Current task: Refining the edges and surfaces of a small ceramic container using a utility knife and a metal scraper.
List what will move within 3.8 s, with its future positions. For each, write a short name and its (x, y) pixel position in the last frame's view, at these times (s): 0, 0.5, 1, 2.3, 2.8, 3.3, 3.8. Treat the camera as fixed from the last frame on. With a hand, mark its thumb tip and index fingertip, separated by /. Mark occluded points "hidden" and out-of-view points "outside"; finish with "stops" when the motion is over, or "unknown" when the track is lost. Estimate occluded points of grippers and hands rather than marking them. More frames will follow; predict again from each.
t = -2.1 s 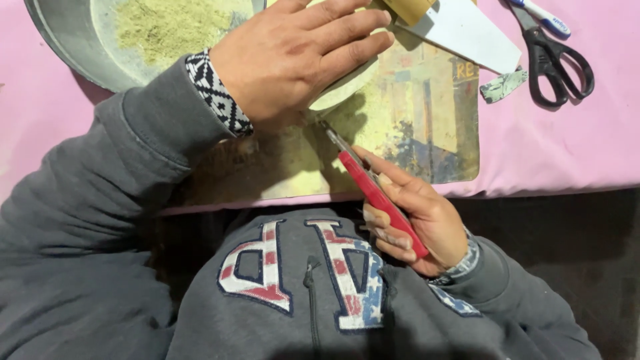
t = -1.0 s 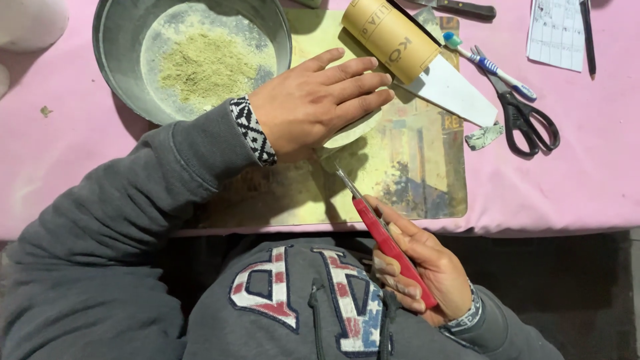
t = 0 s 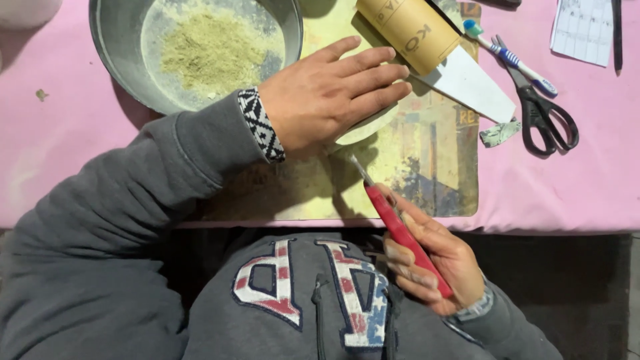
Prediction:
red utility knife: (396, 224) (396, 228) (386, 224) (391, 230) (383, 220) (382, 213) (398, 229)
right hand: (412, 221)/(378, 189) (415, 225)/(381, 192) (403, 219)/(373, 185) (412, 228)/(378, 193) (400, 218)/(369, 186) (401, 208)/(370, 180) (420, 226)/(385, 195)

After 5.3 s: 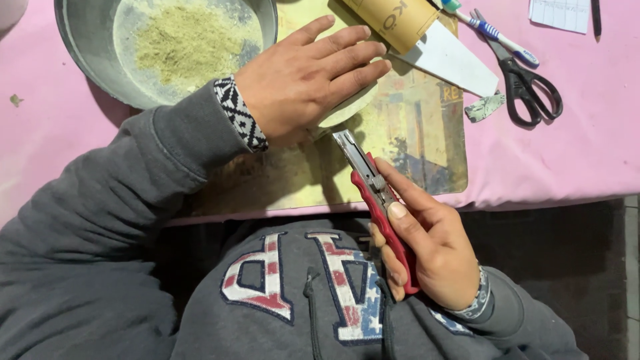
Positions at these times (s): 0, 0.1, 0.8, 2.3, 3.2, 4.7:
red utility knife: (377, 195) (377, 195) (363, 198) (360, 200) (365, 202) (372, 202)
right hand: (394, 209)/(378, 163) (391, 209)/(376, 162) (374, 213)/(365, 161) (378, 201)/(351, 169) (381, 201)/(353, 169) (387, 198)/(358, 165)

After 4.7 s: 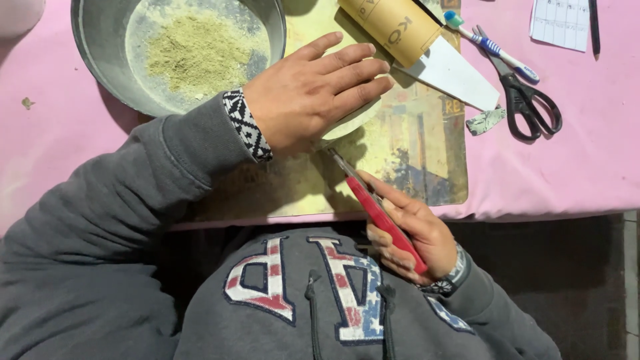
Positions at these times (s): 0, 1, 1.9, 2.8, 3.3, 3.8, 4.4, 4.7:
red utility knife: (375, 209) (374, 205) (372, 213) (378, 214) (401, 217) (459, 198) (434, 179) (435, 171)
pale green square ceramic container: (333, 100) (335, 98) (333, 98) (334, 99) (323, 103) outside outside (172, 14)
left hand: (338, 107)/(388, 76) (332, 108)/(389, 75) (331, 106)/(388, 75) (336, 107)/(389, 77) (322, 117)/(377, 76) (235, 44)/(260, 17) (139, 21)/outside (170, 72)/outside
right hand: (389, 204)/(361, 173) (388, 204)/(359, 173) (387, 210)/(359, 178) (392, 212)/(364, 178) (427, 220)/(390, 186) (496, 217)/(460, 169) (465, 192)/(431, 148) (459, 185)/(431, 142)

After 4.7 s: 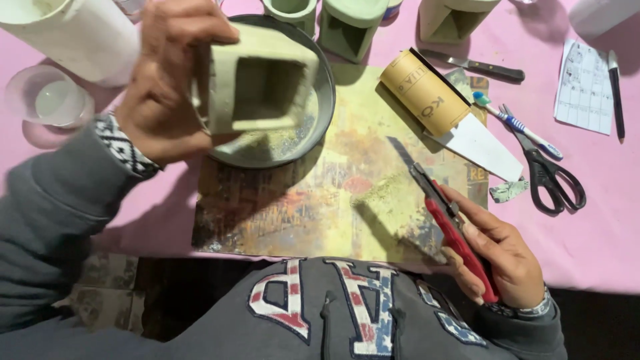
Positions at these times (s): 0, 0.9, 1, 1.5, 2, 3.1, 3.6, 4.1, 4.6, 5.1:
red utility knife: (447, 217) (461, 212) (459, 212) (434, 225) (387, 178) (294, 52) (302, 55) (310, 68) (324, 90) (439, 160)
pale green square ceramic container: (256, 82) (320, 148) (320, 148) (303, 112) (231, 50) (225, 31) (227, 31) (230, 32) (241, 34) (236, 67)
left hand: (244, 120)/(233, 34) (274, 171)/(321, 100) (274, 170)/(324, 102) (298, 121)/(323, 86) (232, 64)/(252, 45) (214, 24)/(217, 28) (197, 20)/(220, 9) (205, 20)/(230, 10) (203, 36)/(220, 19) (217, 106)/(225, 12)
right hand: (469, 230)/(444, 192) (488, 231)/(465, 192) (487, 234)/(463, 194) (456, 247)/(444, 211) (408, 202)/(393, 165) (311, 76)/(303, 34) (323, 86)/(311, 47) (331, 94)/(317, 55) (350, 110)/(326, 74) (461, 181)/(451, 145)

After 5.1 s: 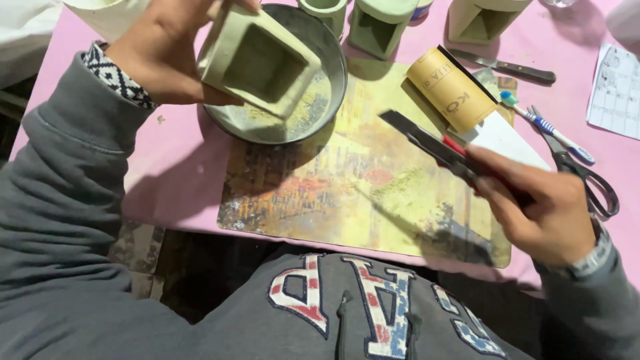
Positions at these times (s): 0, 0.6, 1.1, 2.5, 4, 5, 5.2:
red utility knife: (458, 164) (523, 215) (519, 212) (472, 223) (440, 203) (514, 214) (536, 213)
pale green square ceramic container: (260, 62) (352, 131) (361, 135) (368, 148) (382, 158) (371, 142) (363, 136)
left hand: (239, 101)/(253, 7) (311, 143)/(395, 92) (323, 142)/(405, 111) (330, 154)/(408, 128) (347, 175)/(423, 138) (338, 162)/(400, 121) (323, 148)/(403, 90)
right hand: (480, 186)/(472, 150) (539, 234)/(538, 205) (539, 235)/(541, 206) (498, 243)/(501, 210) (464, 241)/(436, 193) (526, 246)/(528, 207) (548, 241)/(565, 210)

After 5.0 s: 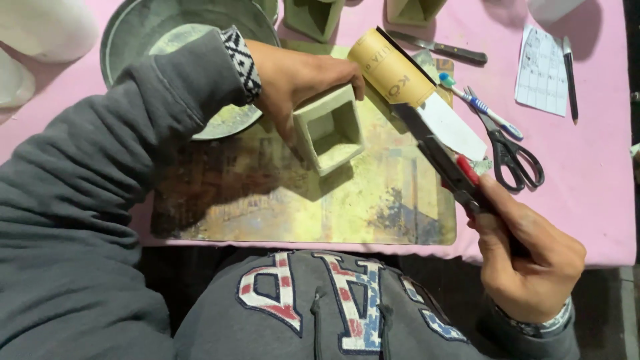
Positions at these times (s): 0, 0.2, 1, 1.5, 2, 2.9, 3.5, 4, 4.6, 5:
red utility knife: (468, 190) (488, 187) (460, 186) (464, 185) (423, 194) (390, 198) (393, 192) (396, 184) (384, 194) (374, 205)
pale green square ceramic container: (328, 126) (318, 119) (203, 40) (268, 87) (321, 122) (327, 120) (327, 121) (325, 122) (329, 126) (329, 132)
left hand: (295, 149)/(356, 102) (277, 134)/(355, 68) (177, 61)/(185, 12) (246, 128)/(264, 27) (299, 146)/(344, 86) (315, 156)/(366, 74) (312, 159)/(365, 79) (308, 159)/(363, 81) (310, 160)/(368, 85) (305, 161)/(365, 92)
right hand: (480, 219)/(481, 182) (499, 213)/(513, 182) (477, 209)/(484, 183) (478, 205)/(479, 178) (445, 210)/(436, 183) (415, 214)/(402, 186) (415, 208)/(406, 179) (413, 211)/(405, 182) (404, 213)/(395, 187) (393, 221)/(383, 195)

